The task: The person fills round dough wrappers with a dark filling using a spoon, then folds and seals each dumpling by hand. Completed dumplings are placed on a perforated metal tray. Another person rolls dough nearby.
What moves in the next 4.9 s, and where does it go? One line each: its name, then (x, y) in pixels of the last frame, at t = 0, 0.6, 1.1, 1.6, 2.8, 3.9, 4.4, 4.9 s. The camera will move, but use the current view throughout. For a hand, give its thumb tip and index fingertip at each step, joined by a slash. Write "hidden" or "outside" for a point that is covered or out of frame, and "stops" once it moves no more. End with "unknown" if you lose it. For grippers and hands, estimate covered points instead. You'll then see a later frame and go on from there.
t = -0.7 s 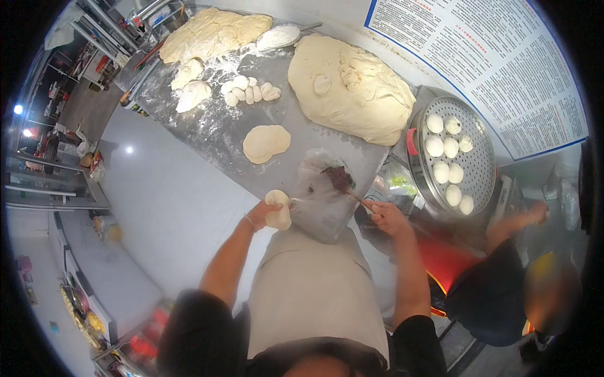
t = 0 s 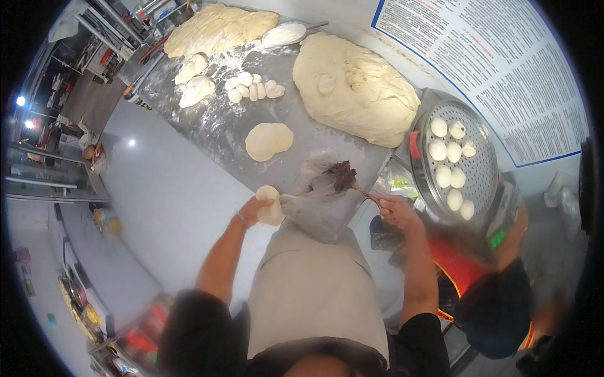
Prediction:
round dough wrapper: (269, 205) (285, 183) (316, 178) (304, 175) (323, 194) (321, 189) (314, 196) (310, 189)
flat wooden spoon: (363, 193) (351, 199) (343, 191) (337, 195) (351, 211) (352, 213) hidden hidden
left hand: (271, 201)/(277, 198) (274, 179)/(284, 171) (301, 171)/(318, 162) (285, 169)/(301, 158) (323, 186)/(329, 178) (299, 174)/(323, 173) (300, 179)/(324, 178) (299, 181)/(314, 177)
right hand: (381, 202)/(373, 199) (370, 214)/(361, 207) (363, 217)/(356, 202) (358, 219)/(351, 205) (344, 190)/(343, 183) (340, 191)/(340, 184) (323, 194)/(323, 185) (320, 190)/(322, 186)

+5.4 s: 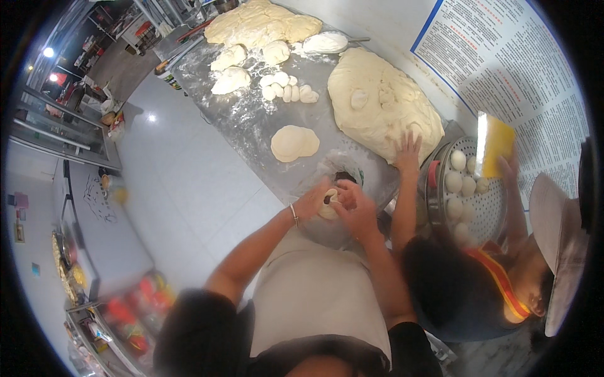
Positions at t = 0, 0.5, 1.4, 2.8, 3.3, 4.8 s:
round dough wrapper: (329, 203) (329, 199) (323, 198) (277, 215) (284, 205) (298, 206)
left hand: (331, 184)/(343, 191) (324, 187)/(332, 188) (317, 180)/(331, 188) (272, 194)/(284, 203) (279, 186)/(290, 193) (289, 185)/(302, 193)

